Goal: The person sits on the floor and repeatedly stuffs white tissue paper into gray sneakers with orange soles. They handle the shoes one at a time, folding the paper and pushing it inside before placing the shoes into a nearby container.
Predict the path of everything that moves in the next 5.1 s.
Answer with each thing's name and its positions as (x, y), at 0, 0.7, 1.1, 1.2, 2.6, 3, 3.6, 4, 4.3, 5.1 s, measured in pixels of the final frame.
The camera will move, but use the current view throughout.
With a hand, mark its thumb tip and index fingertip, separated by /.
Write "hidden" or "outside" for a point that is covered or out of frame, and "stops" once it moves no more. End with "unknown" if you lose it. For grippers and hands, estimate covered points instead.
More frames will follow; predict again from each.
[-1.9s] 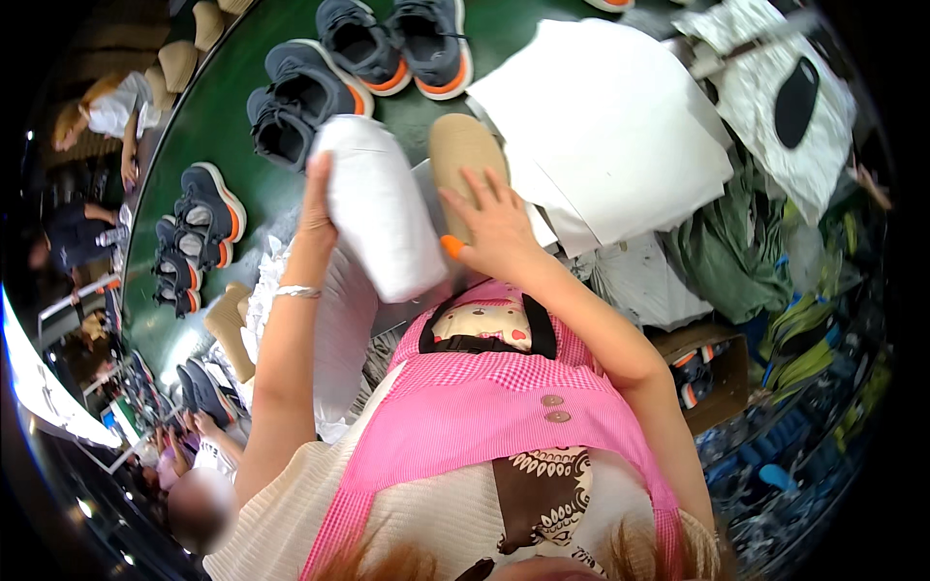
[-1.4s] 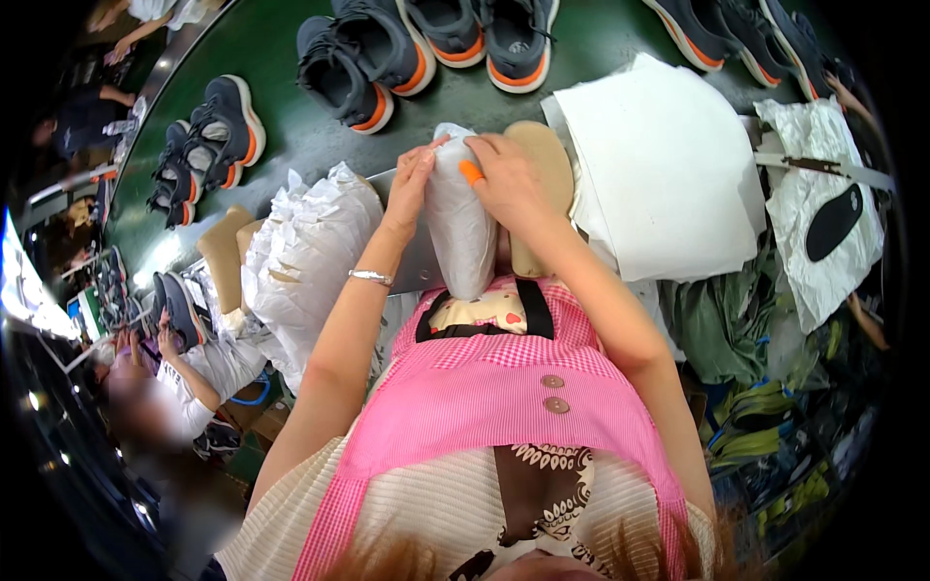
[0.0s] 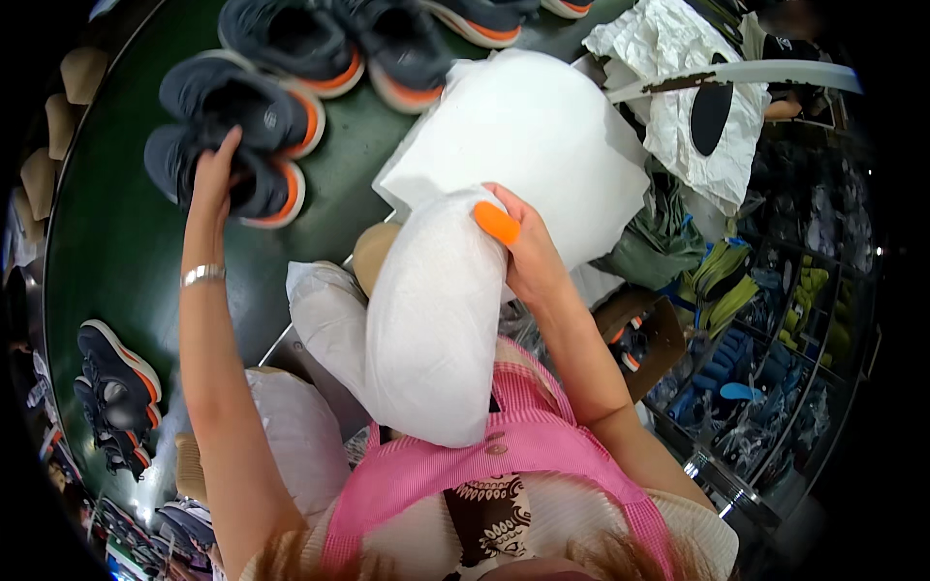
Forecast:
gray sneaker with orange heel (right shoe): (241, 105) (173, 144) stops
white paper-wrapped shoe insert: (434, 317) (374, 311) (389, 224) (394, 212) (290, 354) (320, 409) (276, 438) (224, 380) (221, 484) (349, 323)
white tissue paper sheet: (523, 145) (519, 159) (508, 150) (516, 159) (303, 265) (309, 294) (256, 351) (217, 298) (194, 385) (330, 225)
left hand: (236, 125)/(240, 136) (325, 271)/(341, 259) (372, 217)/(368, 198) (385, 208)/(379, 189) (184, 381)/(188, 297) (238, 500)/(198, 360) (145, 474)/(117, 408) (155, 415)/(145, 344) (173, 525)/(118, 445) (233, 403)/(246, 309)
right hand: (476, 209)/(459, 197) (480, 187)/(486, 177) (562, 128)/(544, 127) (599, 116)/(569, 108) (332, 392)/(232, 276) (422, 364)/(331, 332) (449, 402)/(406, 367) (394, 358)/(355, 407) (415, 426)/(362, 379) (519, 283)/(449, 290)

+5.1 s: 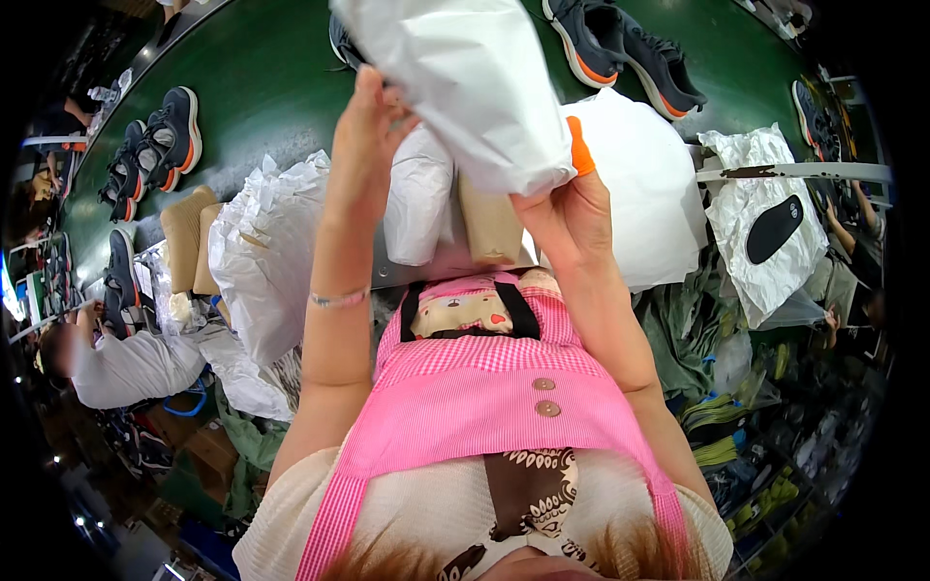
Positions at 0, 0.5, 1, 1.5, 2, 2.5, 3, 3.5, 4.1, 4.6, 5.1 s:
gray sneaker with orange heel (left shoe): (344, 41) (344, 41) (344, 41) (333, 33) (338, 34) (332, 40) (330, 51) (330, 40) (321, 50) (315, 63) (310, 69)
white paper-wrapped shoe insert: (472, 87) (404, 88) (465, 116) (375, 87) (365, 54) (350, 46) (344, 57) (340, 50) (342, 64) (325, 70) (320, 74)
white tissue paper sheet: (472, 87) (404, 88) (465, 116) (375, 87) (365, 54) (350, 46) (344, 57) (340, 50) (342, 64) (325, 70) (320, 74)
left hand: (365, 70)/(398, 71) (368, 119)/(408, 98) (464, 77)/(425, 30) (357, 56)/(359, 75) (343, 61)/(330, 53) (332, 63)/(328, 48) (332, 62)/(333, 45) (324, 60)/(322, 39) (344, 84)/(316, 50) (324, 81)/(298, 47) (328, 81)/(297, 52)
right hand: (581, 131)/(541, 102) (471, 184)/(495, 129) (482, 185)/(527, 142) (398, 125)/(432, 72) (383, 57)/(420, 29) (355, 62)/(377, 29) (353, 69)/(364, 43) (345, 73)/(361, 42) (361, 67)/(341, 33) (337, 75)/(341, 38) (345, 71)/(348, 79)

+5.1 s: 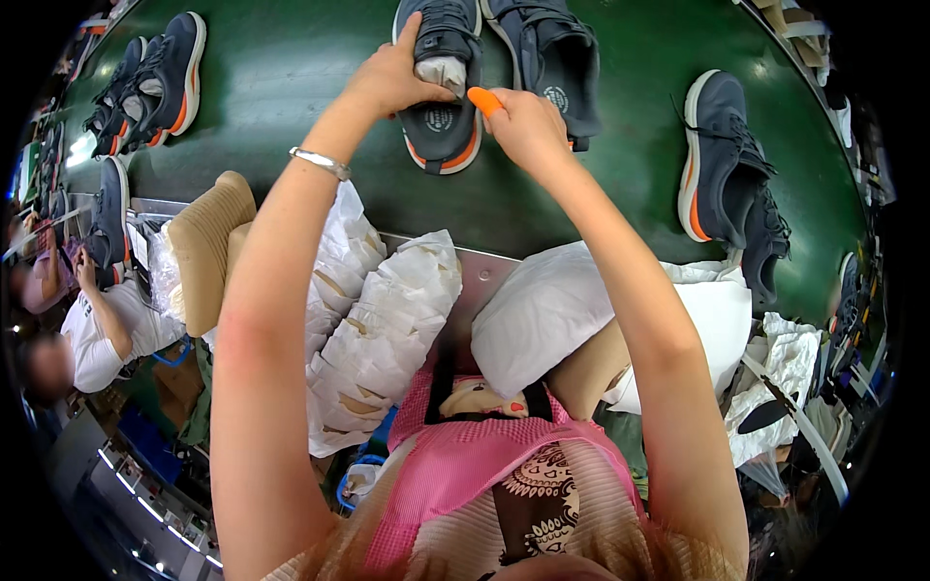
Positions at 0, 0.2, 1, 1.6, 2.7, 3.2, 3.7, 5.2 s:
gray sneaker with orange heel (left shoe): (439, 76) (450, 68) (416, 53) (403, 45) (409, 41) (384, 42) stops
gray sneaker with orange heel (right shoe): (549, 61) (549, 61) (549, 61) (549, 61) (549, 61) (531, 49) (573, 103) (542, 73)
pair of gray sneakers: (735, 180) (735, 180) (716, 179) (699, 163) (760, 370) (764, 371) stops
white paper-wrapped shoe insert: (440, 74) (456, 64) (413, 54) (393, 38) (408, 51) (378, 55) stops
white tissue paper sheet: (440, 74) (456, 64) (413, 54) (393, 38) (408, 51) (378, 55) stops
white tissue paper sheet: (712, 327) (712, 327) (712, 327) (712, 327) (712, 327) (712, 327) (712, 327) (700, 359)
left hand: (451, 92)/(413, 18) (463, 83)/(419, 6) (426, 65)/outside (412, 54)/outside (444, 121)/(426, 73) (516, 104)/(507, 63) (580, 162)/(558, 139) (677, 368)/(662, 353)
right hand: (492, 107)/(488, 116) (517, 130)/(518, 156) (741, 251)/(750, 259) (725, 193)/(728, 190) (758, 384)/(766, 384) (750, 391)/(768, 393) (727, 426)/(736, 417) (668, 316)/(676, 313)

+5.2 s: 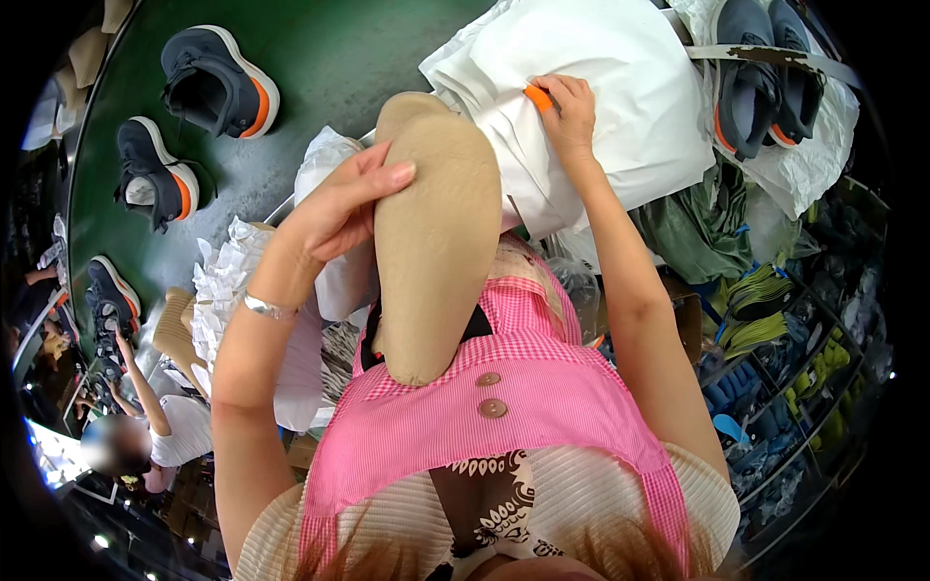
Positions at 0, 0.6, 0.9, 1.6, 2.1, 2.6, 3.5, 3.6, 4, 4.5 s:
tan cardboard shoe insert: (434, 240) (462, 80) hidden hidden hidden hidden hidden hidden hidden hidden
white tissue paper sheet: (581, 102) (565, 80) (326, 135) (373, 151) (346, 130) (209, 194) (249, 227) (223, 218) (195, 145) (91, 324)
left hand: (409, 156)/(436, 149) (458, 49)/(445, 27) (310, 128)/(333, 89) (273, 78)/(297, 37) (222, 155)/(199, 116) (101, 229)/(126, 135) (105, 236)/(115, 168) (94, 235)/(102, 164) (143, 181)/(170, 112) (77, 345)/(63, 254)
right hand: (528, 94)/(536, 83) (570, 22)/(548, 11) (345, 133)/(284, 6) (370, 150)/outside (306, 108)/outside (316, 159)/(332, 77) (384, 240)/(381, 123) (384, 202)/(379, 100) (339, 116)/(233, 115) (414, 10)/(326, 38)

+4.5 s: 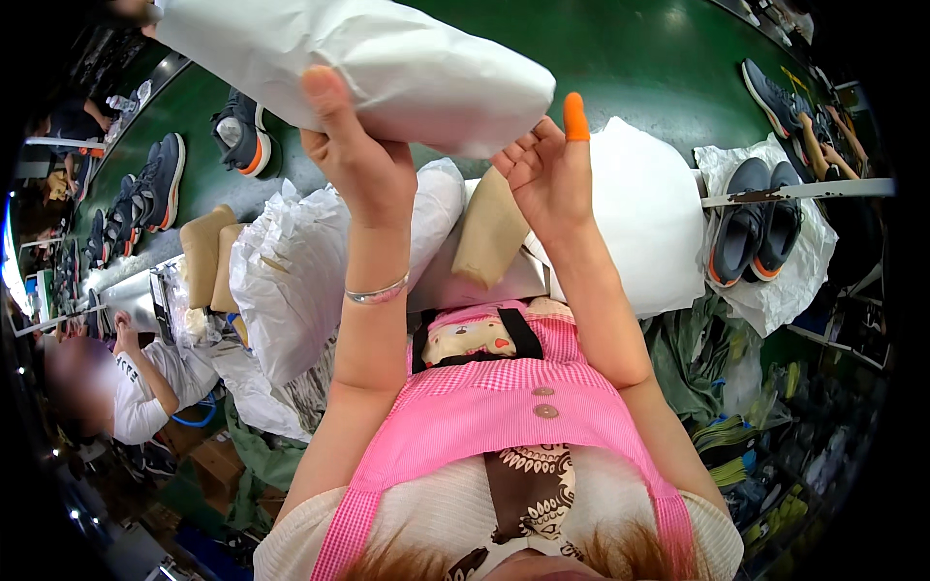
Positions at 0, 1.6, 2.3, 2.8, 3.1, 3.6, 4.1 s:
gray sneaker with orange heel (right shoe): (367, 87) (367, 87) (367, 87) (323, 96) (388, 71) (379, 80) (373, 83)
white tissue paper sheet: (381, 73) (460, 114) (407, 119) (420, 114) (444, 124) (417, 92) (401, 86)
left hand: (307, 78)/(330, 45) (408, 54)/(404, 54) (370, 80)/(375, 96) (310, 90)/(309, 72) (396, 85)/(384, 70) (386, 89)/(382, 72) (373, 87)/(376, 78)
right hand: (563, 102)/(512, 93) (553, 133)/(530, 130) (436, 140)/(462, 90) (442, 136)/(489, 105) (467, 134)/(514, 117) (422, 97)/(473, 82) (398, 91)/(437, 81)

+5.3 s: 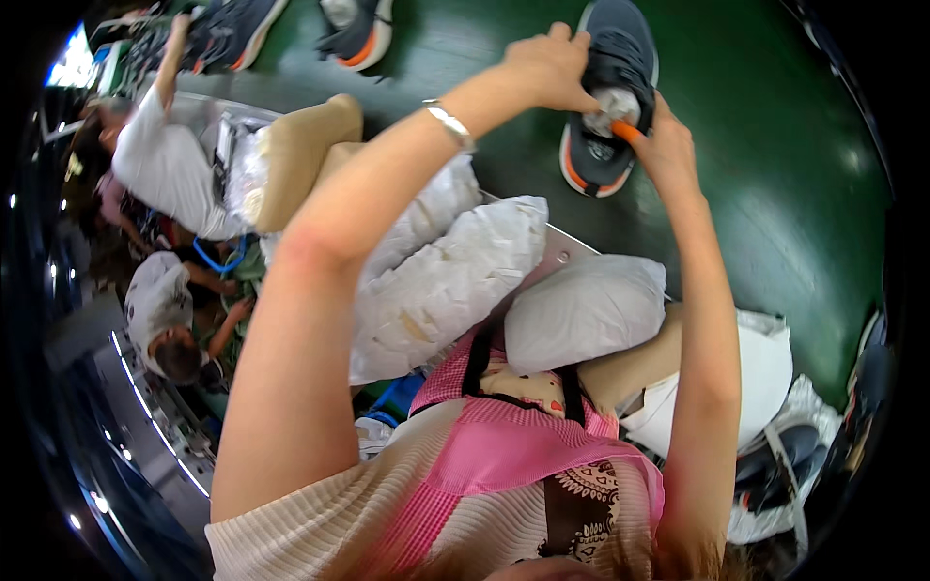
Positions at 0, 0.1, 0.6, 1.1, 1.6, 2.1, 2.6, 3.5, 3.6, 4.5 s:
gray sneaker with orange heel (left shoe): (356, 26) (356, 26) (356, 26) (356, 26) (356, 26) (356, 26) (314, 21) hidden hidden hidden
gray sneaker with orange heel (right shoe): (612, 94) (604, 93) (594, 83) (604, 62) (568, 62) (568, 55) (550, 53) (669, 158) (669, 158) hidden
white paper-wrapped shoe insert: (339, 10) (339, 10) (339, 10) (339, 10) (339, 10) (339, 10) (282, 29) hidden hidden hidden
white tissue paper sheet: (339, 10) (339, 10) (339, 10) (339, 10) (339, 10) (339, 10) (282, 29) hidden hidden hidden
white tissue paper sheet: (613, 110) (612, 107) (613, 86) (621, 71) (577, 72) (548, 69) (518, 67) hidden hidden hidden
left hand: (592, 107)/(586, 44) (589, 117)/(574, 60) (600, 108)/(574, 85) (598, 99)/(583, 85) (565, 86)/(539, 66) (572, 70)/(564, 59) (311, 49)/(301, 38) (662, 275)/(698, 269) (658, 370)/(690, 372) (583, 452)/(591, 448)
right hand: (620, 124)/(652, 89) (618, 123)/(652, 76) (625, 104)/(645, 78) (627, 89)/(652, 64) (583, 85)/(617, 60) (565, 85)/(606, 49) (543, 87)/(588, 74) (683, 484)/(689, 474) (617, 464)/(622, 458) (499, 477)/(501, 476)

